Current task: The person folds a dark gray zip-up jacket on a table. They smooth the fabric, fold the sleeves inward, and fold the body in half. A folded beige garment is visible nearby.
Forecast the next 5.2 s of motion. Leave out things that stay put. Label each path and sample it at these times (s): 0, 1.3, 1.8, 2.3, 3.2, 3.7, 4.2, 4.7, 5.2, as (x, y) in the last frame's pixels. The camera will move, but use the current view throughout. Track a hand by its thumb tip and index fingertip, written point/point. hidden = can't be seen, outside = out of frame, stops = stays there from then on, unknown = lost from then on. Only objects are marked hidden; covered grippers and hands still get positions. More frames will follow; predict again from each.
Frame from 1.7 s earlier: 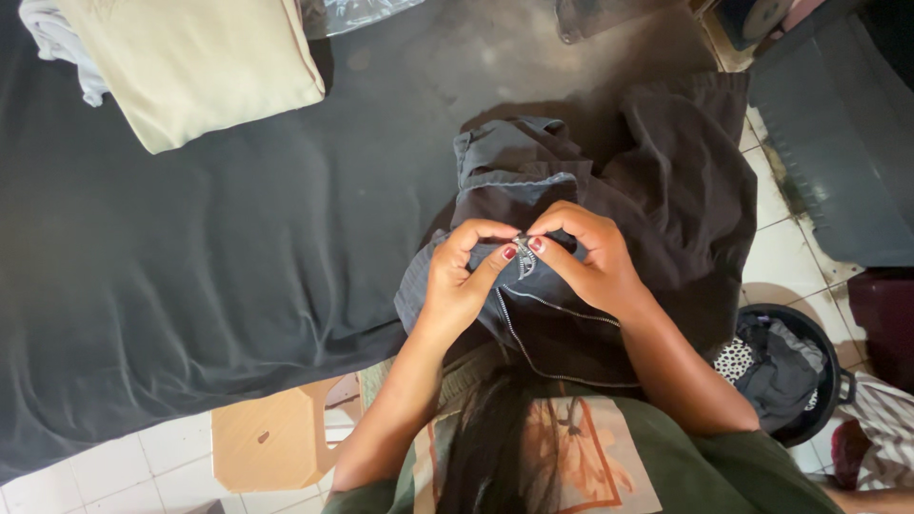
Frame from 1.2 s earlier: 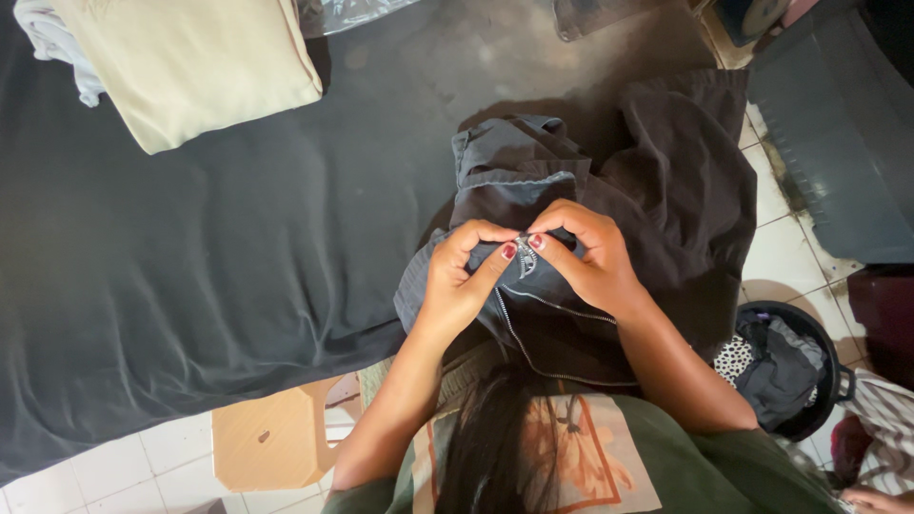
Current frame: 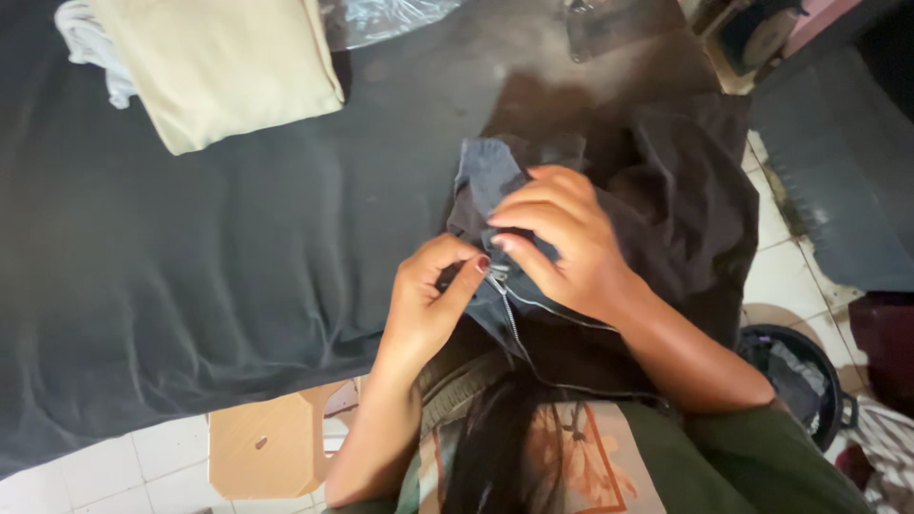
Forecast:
dark gray zip-up jacket: (628, 243) (553, 231) (559, 243) (555, 261) (525, 175) (518, 183) (520, 181) (517, 174) (514, 151)
left hand: (482, 262)/(479, 264) (330, 240)/(328, 254) (305, 219)/(314, 234) (277, 200)/(287, 215) (304, 224)/(286, 212) (386, 210)/(367, 184) (386, 211)/(367, 187) (392, 210)/(372, 186) (396, 221)/(368, 191)
right hand: (504, 242)/(507, 229) (524, 273)/(538, 283) (559, 309)/(564, 260) (724, 272)/(730, 260) (698, 100)/(727, 66) (670, 103)/(689, 105) (687, 102)/(688, 103) (671, 114)/(662, 106) (403, 186)/(424, 173)

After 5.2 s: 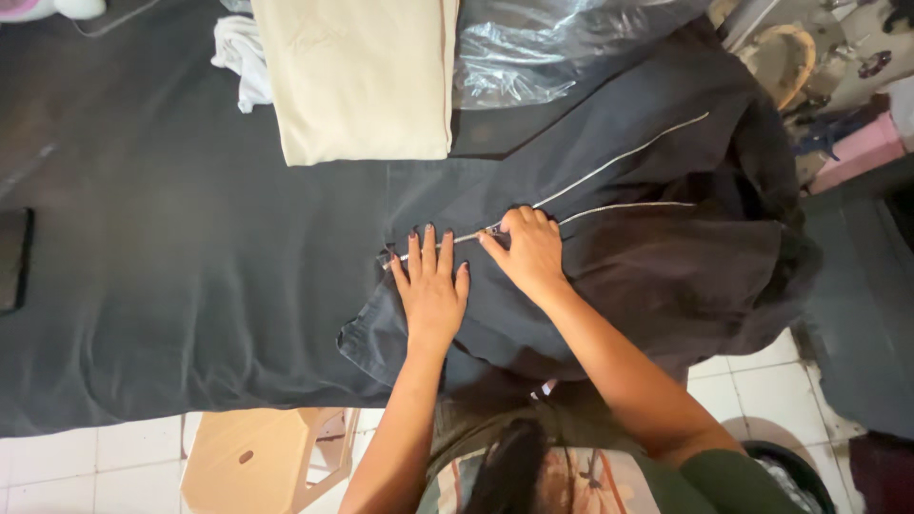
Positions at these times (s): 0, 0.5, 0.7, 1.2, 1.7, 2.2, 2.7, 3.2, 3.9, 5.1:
dark gray zip-up jacket: (593, 228) (587, 231) (587, 232) (585, 250) (586, 246) (617, 250) (595, 252) (585, 245) (576, 256) (607, 314)
left hand: (464, 265)/(445, 231) (464, 265)/(446, 232) (464, 265)/(445, 231) (466, 263)/(446, 232) (467, 260)/(449, 228) (464, 259)/(449, 227) (466, 260)/(452, 229) (459, 256)/(439, 226) (364, 222)/(364, 223) (690, 271)/(705, 225)
right hand: (479, 234)/(501, 228) (481, 235)/(498, 231) (477, 234)/(490, 234) (584, 184)/(597, 194) (743, 139)/(759, 149) (553, 232)/(568, 188) (643, 168)/(669, 143) (644, 178)/(665, 153) (674, 181)/(695, 159) (759, 338)/(798, 323)

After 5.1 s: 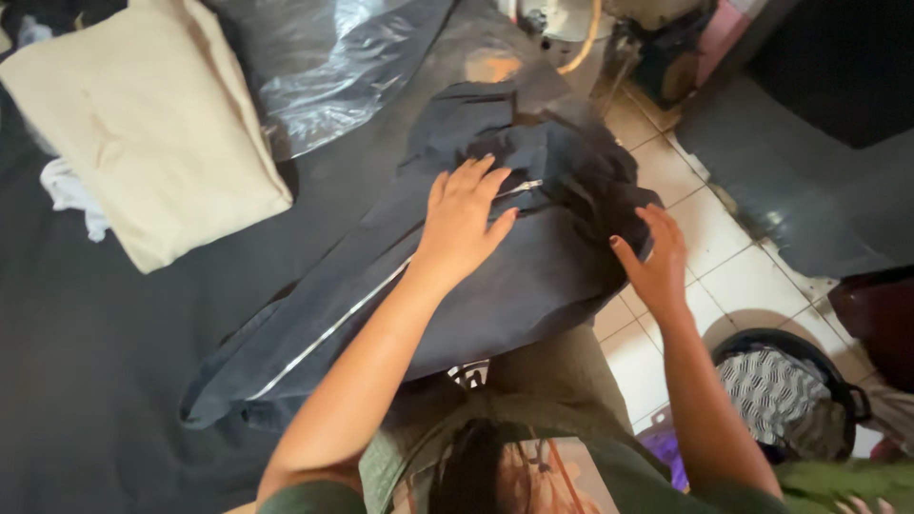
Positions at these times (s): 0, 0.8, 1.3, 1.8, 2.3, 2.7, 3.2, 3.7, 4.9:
dark gray zip-up jacket: (464, 278) (456, 280) (409, 325) (372, 211) (413, 228) (410, 233) (410, 233) (410, 233) (403, 279)
left hand: (506, 212)/(497, 168) (352, 204)/(347, 193) outside (95, 188)/outside (321, 260)/(282, 248) (313, 264)/(281, 253) (311, 268)/(280, 258) (309, 268)/(282, 254) (287, 311)/(281, 298)
right hand: (616, 240)/(639, 213) (622, 222)/(626, 218) (740, 34)/(758, 15) outside (468, 179)/(474, 151) (470, 186)/(475, 159) (471, 185)/(475, 158) (471, 188)/(475, 161) (440, 259)/(435, 224)

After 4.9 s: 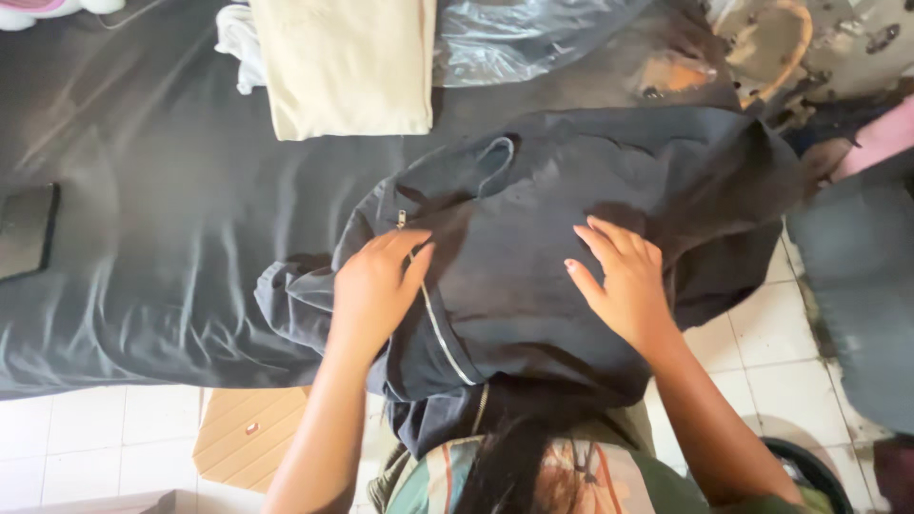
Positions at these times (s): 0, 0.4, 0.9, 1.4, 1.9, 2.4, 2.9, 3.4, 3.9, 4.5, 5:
dark gray zip-up jacket: (528, 271) (520, 268) (538, 282) (512, 278) (530, 271) (509, 283) (515, 281) (543, 260) (524, 273) stops
left hand: (423, 257)/(419, 243) (420, 200)/(402, 186) (409, 199)/(394, 193) (362, 166)/(362, 168) (497, 211)/(478, 187) (447, 271)/(429, 247) (454, 191)/(442, 191) (456, 156)/(432, 132) (537, 197)/(528, 162) (523, 188)/(520, 149) (454, 154)/(438, 160)
right hand: (572, 267)/(582, 231) (531, 224)/(546, 187) (543, 233)/(562, 197) (540, 248)/(549, 212) (768, 195)/(804, 181) (758, 247)/(760, 253) (714, 192)/(728, 173) (779, 103)/(775, 102) (599, 183)/(621, 145) (560, 177)/(583, 142) (557, 179)/(584, 141)

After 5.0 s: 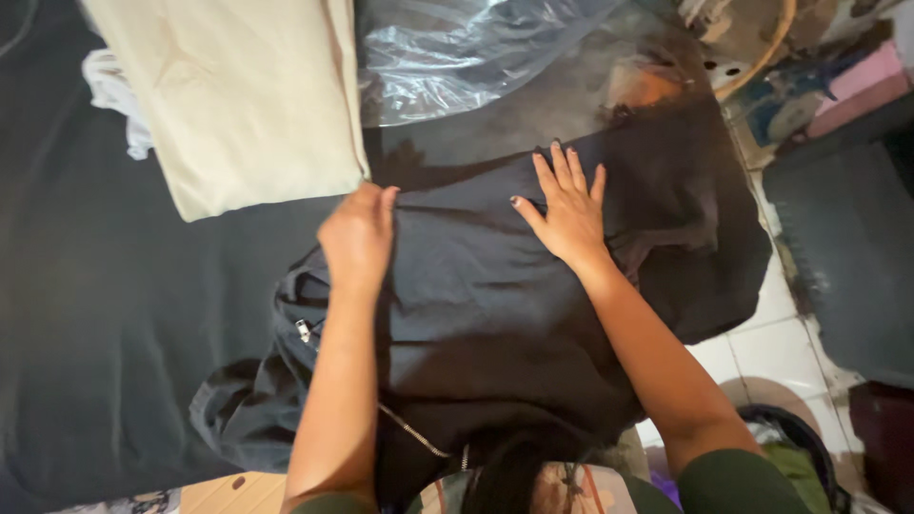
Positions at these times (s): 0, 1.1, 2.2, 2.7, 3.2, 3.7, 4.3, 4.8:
dark gray zip-up jacket: (493, 307) (500, 315) (513, 311) (542, 296) (527, 303) (517, 289) (507, 292) (520, 285)
left hand: (397, 194)/(381, 203) (519, 235)/(492, 187) (516, 238)/(489, 198) (524, 239)/(496, 197) (640, 289)/(633, 235) (635, 290)/(629, 235) (620, 330)/(617, 323) (629, 301)/(629, 283)
right hand: (517, 200)/(540, 154) (515, 218)/(524, 179) (597, 207)/(629, 163) (712, 235)/(747, 221) (719, 219)/(731, 218) (729, 221)/(751, 191) (759, 189)/(765, 181) (764, 181)/(799, 162)

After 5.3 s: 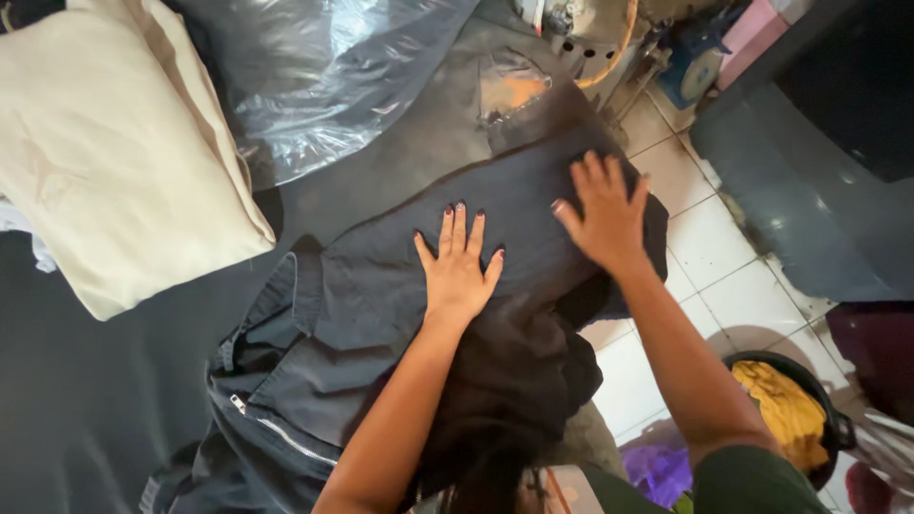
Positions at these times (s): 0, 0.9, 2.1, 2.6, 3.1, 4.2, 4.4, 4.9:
dark gray zip-up jacket: (421, 321) (437, 319) (434, 341) (407, 357) (430, 343) (370, 360) (352, 361) (352, 361)
folded beige garment: (117, 160) (117, 160) (117, 160) (117, 160) (117, 160) (154, 210) (146, 215) (101, 235)
left hand: (498, 253)/(476, 213) (504, 252)/(481, 212) (301, 321)/(260, 300) (300, 324)/(260, 305) (169, 440)/(137, 424) (172, 415)/(143, 406) (173, 412)/(141, 407) (171, 409)/(135, 404)
right hand: (557, 206)/(580, 165) (550, 173)/(586, 132) (506, 178)/(533, 135) (361, 290)/(355, 247) (351, 273)/(351, 252) (228, 229)/(248, 203) (203, 240)/(237, 221) (165, 295)/(211, 244)

